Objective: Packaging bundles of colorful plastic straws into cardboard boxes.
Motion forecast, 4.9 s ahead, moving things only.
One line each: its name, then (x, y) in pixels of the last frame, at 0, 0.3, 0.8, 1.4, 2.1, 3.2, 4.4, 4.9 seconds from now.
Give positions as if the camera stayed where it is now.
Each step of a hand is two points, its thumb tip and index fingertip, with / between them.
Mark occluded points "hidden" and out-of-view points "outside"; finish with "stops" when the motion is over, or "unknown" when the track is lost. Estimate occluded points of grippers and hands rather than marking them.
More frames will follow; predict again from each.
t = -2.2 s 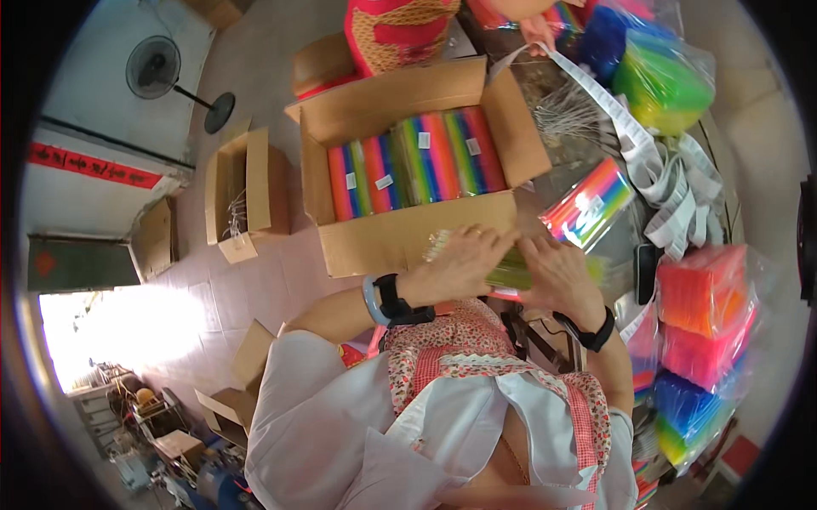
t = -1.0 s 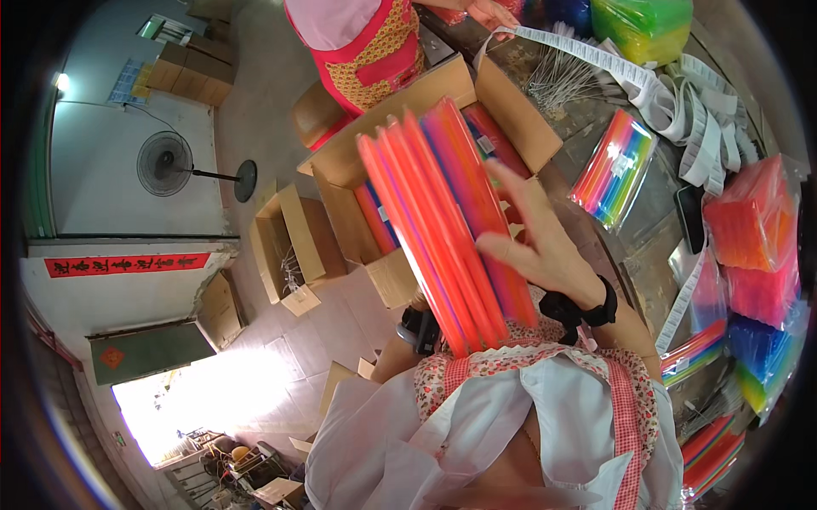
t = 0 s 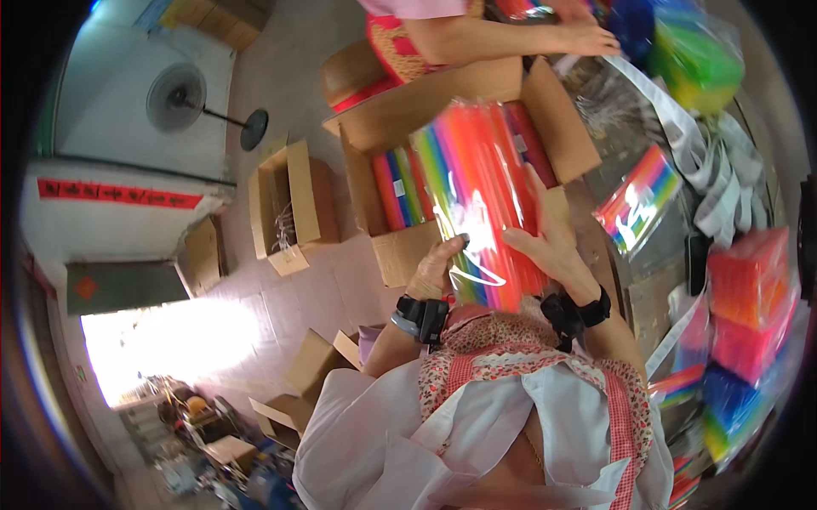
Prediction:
stack of rainbow straw packs: (477, 204) (446, 209) (442, 187) (391, 182) (433, 177) (419, 192) stops
small stack of rainbow straw packs: (638, 199) (638, 199) (638, 199) (638, 199) (638, 199) (649, 206) (661, 262) (689, 258)
stack of rainbow straw packs: (677, 386) (677, 386) (677, 386) (677, 386) (677, 386) (677, 415) (664, 211) (706, 225)
left hand: (455, 244)/(468, 233) (421, 255)/(452, 239) (424, 225)/(437, 213) (394, 194)/(392, 192) (422, 187)/(417, 190) (626, 228)/(624, 210) (614, 266)/(609, 234) (631, 287)/(635, 234)
right hand: (503, 234)/(523, 169) (465, 244)/(482, 163) (472, 217)/(489, 162) (494, 243)/(493, 221) (543, 259)/(549, 247) (668, 429)/(672, 424) (650, 274)/(646, 257) (668, 292)/(692, 269)

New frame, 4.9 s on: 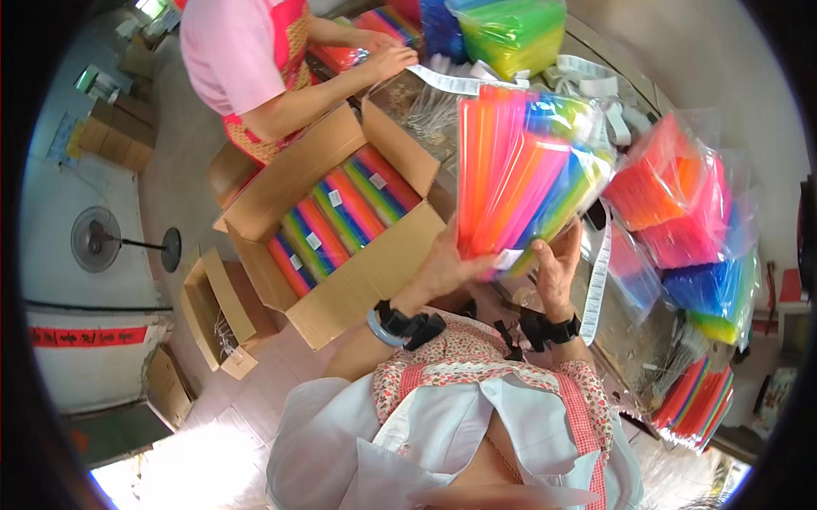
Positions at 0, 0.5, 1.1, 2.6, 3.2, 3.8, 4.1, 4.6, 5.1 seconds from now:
small stack of rainbow straw packs: (526, 198) (542, 224) (559, 222) (507, 224) (520, 196) (514, 190) stops
stack of rainbow straw packs: (523, 159) (550, 210) (570, 211) (529, 227) (538, 209) hidden hidden hidden hidden
white barcode label strip: (597, 280) (597, 280) (597, 280) (597, 280) (573, 279) (607, 346) (630, 363) (668, 360) (675, 372)
left hand: (496, 255)/(481, 208) (527, 223)/(529, 184) (546, 247)/(551, 206) (506, 226)/(505, 215) (513, 193)/(506, 175) (562, 386)/(569, 375) (615, 383)/(614, 378) (656, 401)/(661, 392) (668, 407)/(670, 405)
right hand: (537, 239)/(555, 206) (542, 229)/(557, 198) (567, 230)/(558, 211) (553, 285)/(556, 272) (551, 347)/(566, 344) (624, 349)/(618, 341) (626, 403)/(641, 390) (661, 388)/(662, 379) (679, 411)/(681, 406)

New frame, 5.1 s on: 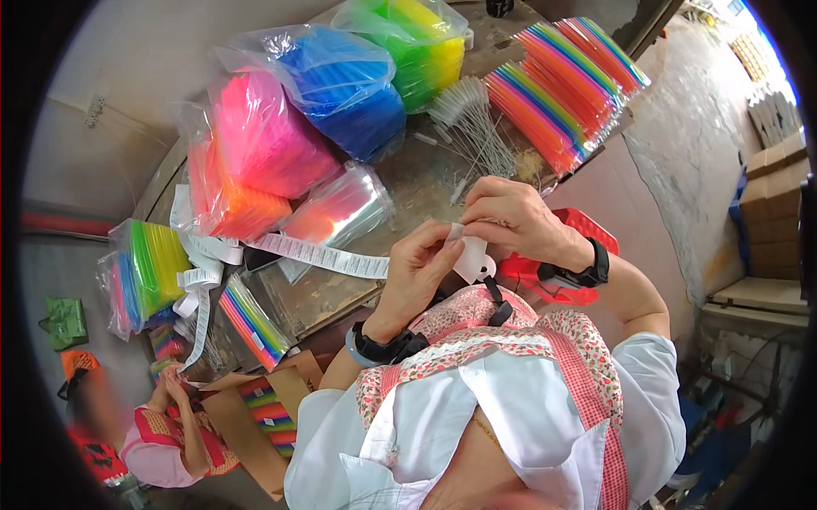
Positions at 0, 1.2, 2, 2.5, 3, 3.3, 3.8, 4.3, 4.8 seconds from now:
white barcode label strip: (370, 266) (422, 204) (424, 220) (440, 163) (452, 176) (442, 163) (421, 167) (447, 201) (408, 208)
small white barcode sticker: (456, 232) hidden (541, 119) stops
small white barcode sticker: hidden hidden hidden (484, 189) (532, 128) (552, 102) (576, 71) stops
small white barcode sticker: hidden hidden hidden hidden hidden hidden (463, 198) (580, 110) (642, 64)
left hand: (459, 247)/(464, 234) (446, 244)/(448, 222) (469, 242)/(474, 224) (487, 224)/(491, 203) (479, 240)/(478, 216) (481, 231)/(470, 200) (473, 231)/(473, 212) (476, 245)/(477, 227) (442, 243)/(441, 223)
right hand: (471, 231)/(469, 219) (538, 114)/(551, 117) (486, 204)/(479, 201) (499, 188)/(495, 183) (584, 62)/(593, 61) (578, 70)/(580, 66) (480, 205)/(472, 189) (497, 191)/(493, 186) (641, 59)/(643, 63)

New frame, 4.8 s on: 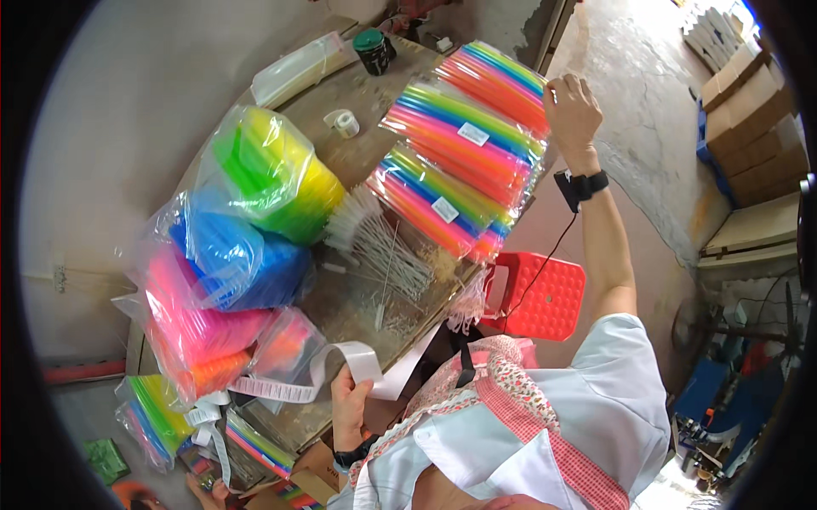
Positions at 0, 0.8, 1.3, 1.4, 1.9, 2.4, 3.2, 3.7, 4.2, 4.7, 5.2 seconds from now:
white barcode label strip: (334, 353) (295, 387) stops
stack of rainbow straw packs: (495, 84) (501, 87) (454, 142) (456, 142) (413, 192) (429, 199) (319, 423) (339, 393) (530, 371) (469, 398) (390, 418)
small white barcode sticker: (551, 92) (529, 103) (477, 152) (477, 151) (445, 221) (451, 221) (342, 450) (358, 424) (530, 391) (471, 433) (399, 445)
left hand: (370, 382)/(367, 361) (412, 297)/(408, 284) (446, 154)/(445, 159) (449, 145)/(446, 153) (429, 202)/(417, 195) (434, 206)/(411, 209) (299, 464)/(295, 452) (292, 488)/(288, 482) (280, 468)/(277, 462) (306, 448)/(301, 442) (312, 449)/(308, 444)
right hand: (548, 86)/(553, 89) (548, 89)/(556, 87) (501, 128)/(509, 122) (496, 128)/(505, 117) (471, 205)/(473, 191) (478, 214)/(482, 187) (329, 446)/(322, 427) (351, 418)/(344, 396) (540, 394)/(546, 367) (482, 431)/(488, 397) (397, 452)/(404, 419)

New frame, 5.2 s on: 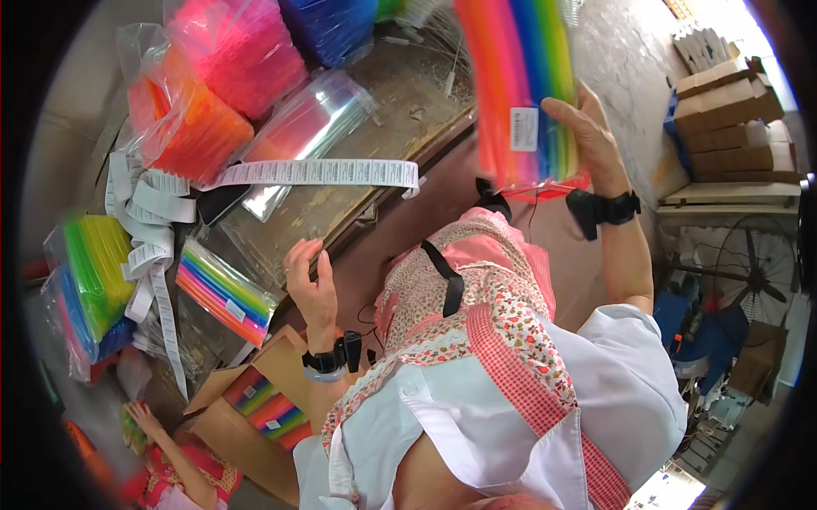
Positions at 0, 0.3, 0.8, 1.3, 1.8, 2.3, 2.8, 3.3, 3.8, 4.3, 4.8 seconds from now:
stack of rainbow straw packs: (523, 79) (437, 82) (314, 259) (222, 294) (234, 253) (281, 246) (285, 242) (228, 359) (235, 359) (250, 421) (305, 476)
small white barcode sticker: (523, 129) (476, 171) (368, 289) (248, 307) hidden hidden hidden hidden hidden hidden hidden
left hand: (323, 256)/(319, 246) (357, 237)/(356, 230) (296, 282)/(290, 263) (218, 292)/(209, 300) (251, 303)/(209, 285) (304, 279)/(246, 253) (306, 267)/(273, 239) (253, 372)/(231, 325) (247, 357)/(231, 322) (272, 415)/(245, 393) (310, 478)/(303, 473)
right hand: (546, 101)/(538, 79) (501, 122)/(478, 87) (355, 260)/(331, 240) (237, 290)/(243, 272) (284, 263)/(266, 225) (318, 250)/(283, 210) (323, 256)/(286, 201) (255, 339)/(234, 310) (236, 343)/(217, 318) (281, 399)/(230, 336) (316, 444)/(284, 434)

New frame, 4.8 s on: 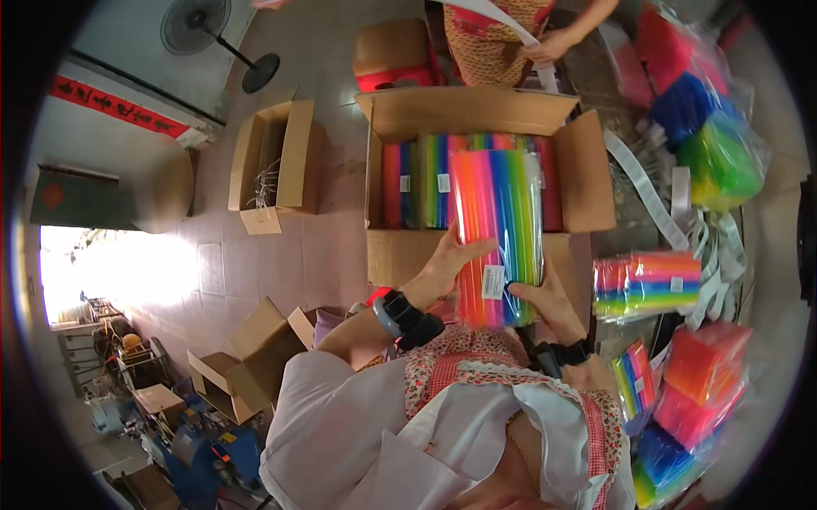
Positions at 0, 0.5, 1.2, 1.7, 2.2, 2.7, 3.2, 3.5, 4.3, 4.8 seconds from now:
stack of rainbow straw packs: (498, 236) (475, 261) (399, 173) (399, 185) (404, 178) stops
thick stack of rainbow straw packs: (646, 284) (646, 284) (646, 284) (646, 284) (646, 284) (646, 284) (651, 288) (673, 305) (637, 368) (670, 346)
left hand: (493, 239)/(484, 209) (464, 283)/(480, 241) (397, 177)/(384, 171) (403, 190)/(386, 187) (417, 213)/(414, 176) (563, 217)/(566, 193) (648, 286)/(639, 254) (656, 316)/(663, 279) (613, 374)/(640, 349) (639, 382)/(671, 307)
right hand: (516, 289)/(533, 240) (513, 270)/(496, 224) (488, 267)/(488, 246) (489, 269)/(489, 249) (484, 273)/(485, 253) (601, 324)/(611, 318) (651, 304)/(639, 299) (654, 319)/(661, 309) (616, 440)/(644, 446) (614, 383)/(631, 352)

